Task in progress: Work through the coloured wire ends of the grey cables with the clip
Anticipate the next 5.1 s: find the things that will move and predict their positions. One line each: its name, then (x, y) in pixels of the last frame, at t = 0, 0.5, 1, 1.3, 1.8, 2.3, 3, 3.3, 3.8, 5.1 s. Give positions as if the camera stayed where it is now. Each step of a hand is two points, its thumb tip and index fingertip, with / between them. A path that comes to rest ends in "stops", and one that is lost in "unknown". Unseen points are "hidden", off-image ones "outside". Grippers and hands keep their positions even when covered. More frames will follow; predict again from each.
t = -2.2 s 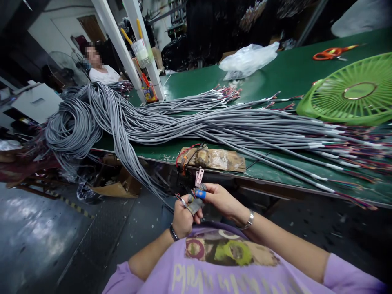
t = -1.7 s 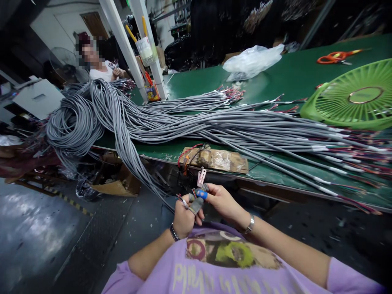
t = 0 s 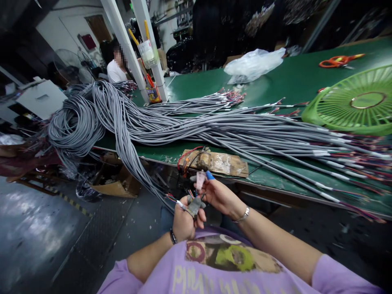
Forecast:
left hand: (198, 198)/(201, 205) (196, 193)/(199, 201) (196, 193)/(198, 201) (199, 196)/(200, 202) (207, 206)/(204, 213) (195, 200)/(197, 207) (194, 199)/(195, 207) (194, 198)/(196, 205) (199, 195)/(200, 200) (198, 194)/(199, 201)
right hand: (205, 173)/(199, 183) (203, 174)/(198, 179) (203, 175)/(199, 180) (206, 173)/(198, 181) (201, 203)/(202, 205) (200, 200)/(203, 204) (196, 199)/(199, 201) (208, 181)/(203, 191) (202, 174)/(197, 181) (204, 175)/(203, 185)

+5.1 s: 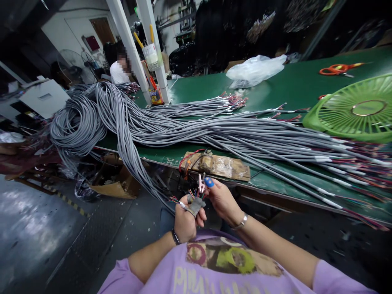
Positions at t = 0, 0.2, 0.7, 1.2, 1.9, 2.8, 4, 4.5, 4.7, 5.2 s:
grey cable with coloured wire ends: (186, 206) (187, 205) (187, 207) (186, 206) (187, 208) (187, 214) (188, 205) (185, 208) (186, 205) (187, 203)
left hand: (199, 197)/(201, 204) (201, 198)/(201, 204) (200, 199)/(200, 206) (196, 196)/(199, 203) (198, 198)/(199, 204) (200, 206)/(201, 213) (201, 198)/(202, 205) (196, 199)/(200, 207) (197, 197)/(201, 204) (199, 196)/(201, 203)
right hand: (206, 178)/(205, 187) (208, 175)/(200, 186) (210, 173)/(200, 182) (205, 177)/(200, 184) (205, 177)/(199, 182) (201, 203)/(204, 206) (207, 175)/(199, 183) (205, 180)/(202, 186) (207, 178)/(200, 185) (205, 175)/(200, 179)

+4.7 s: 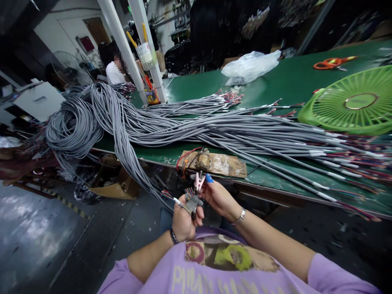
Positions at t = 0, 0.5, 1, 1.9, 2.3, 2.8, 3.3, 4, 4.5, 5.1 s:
grey cable with coloured wire ends: (184, 204) (185, 202) (182, 208) (182, 207) (182, 209) (201, 221) (202, 219) (195, 211) (191, 209) (194, 212)
left hand: (195, 196)/(198, 203) (196, 194)/(198, 201) (192, 197)/(196, 203) (192, 196)/(195, 203) (191, 197)/(197, 200) (213, 224)/(216, 220) (217, 222)/(210, 219) (205, 208)/(204, 214) (197, 204)/(195, 209) (205, 210)/(201, 215)
right hand: (204, 176)/(198, 183) (202, 173)/(197, 178) (203, 178)/(200, 183) (205, 174)/(197, 179) (213, 183)/(206, 188) (208, 226)/(206, 220) (209, 207)/(210, 209) (201, 205)/(204, 207) (198, 205)/(199, 203) (199, 203)/(202, 209)

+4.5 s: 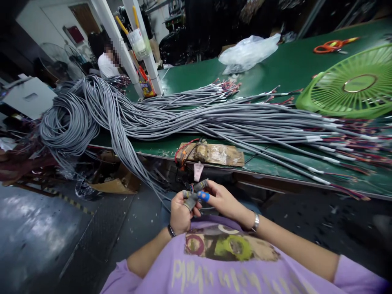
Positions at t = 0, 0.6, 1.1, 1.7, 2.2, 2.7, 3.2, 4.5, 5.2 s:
grey cable with coloured wire ends: (190, 198) (193, 201) (195, 203) (191, 202) (193, 202) (193, 202) (195, 203) (190, 199) (195, 204)
left hand: (196, 194)/(194, 199) (204, 199)/(200, 204) (207, 200)/(202, 205) (202, 198)/(198, 203) (203, 198)/(199, 205) (203, 199)/(198, 204) (206, 201)/(201, 207) (197, 195)/(195, 201) (208, 204)/(201, 209)
right hand: (197, 195)/(198, 193) (198, 193)/(201, 198) (198, 193)/(203, 197) (194, 197)/(198, 195) (196, 193)/(199, 196) (195, 195)/(200, 196) (200, 182)/(206, 187) (197, 194)/(201, 196) (199, 199)/(200, 192)

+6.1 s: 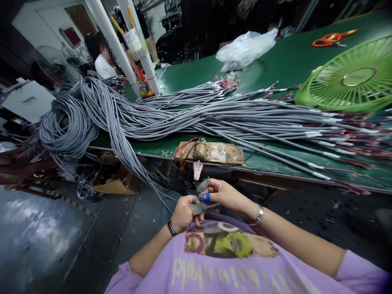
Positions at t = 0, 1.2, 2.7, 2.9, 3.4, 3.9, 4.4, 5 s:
grey cable with coloured wire ends: (195, 205) (193, 191) stops
left hand: (209, 204)/(201, 210) (201, 187)/(197, 192) (198, 189)/(196, 193) (199, 191)/(195, 197) (198, 185)/(196, 192) stops
right hand: (201, 198)/(201, 191) (199, 163)/(195, 170) (203, 162)/(196, 172) (201, 164)/(196, 172) (199, 165)/(197, 172) (202, 164)/(196, 171) (199, 168)/(196, 173) (201, 164)/(196, 170)

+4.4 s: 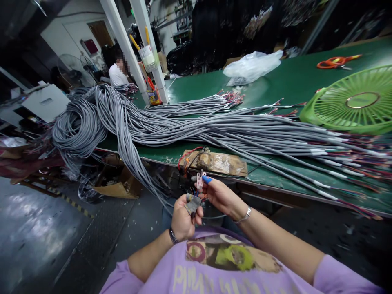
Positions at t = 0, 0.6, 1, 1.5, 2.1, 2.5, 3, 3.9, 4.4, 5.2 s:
grey cable with coloured wire ends: (192, 203) (194, 202) (192, 202) (193, 199) (191, 203) (194, 201) (195, 202) (200, 211) (199, 212) (191, 208)
left hand: (199, 198)/(195, 204) (199, 196)/(196, 202) (197, 197)/(195, 202) (198, 195)/(196, 199) (196, 198)/(195, 203) (200, 197)/(197, 202) (200, 197)/(197, 203) (210, 211)/(207, 215) (213, 214)/(208, 217) (199, 204)/(197, 209)
right hand: (202, 177)/(199, 182) (204, 174)/(199, 179) (201, 178)/(199, 181) (205, 172)/(198, 181) (206, 173)/(199, 180) (206, 174)/(203, 182) (203, 172)/(197, 177) (206, 202)/(213, 206) (198, 205)/(204, 207) (191, 200)/(198, 202)

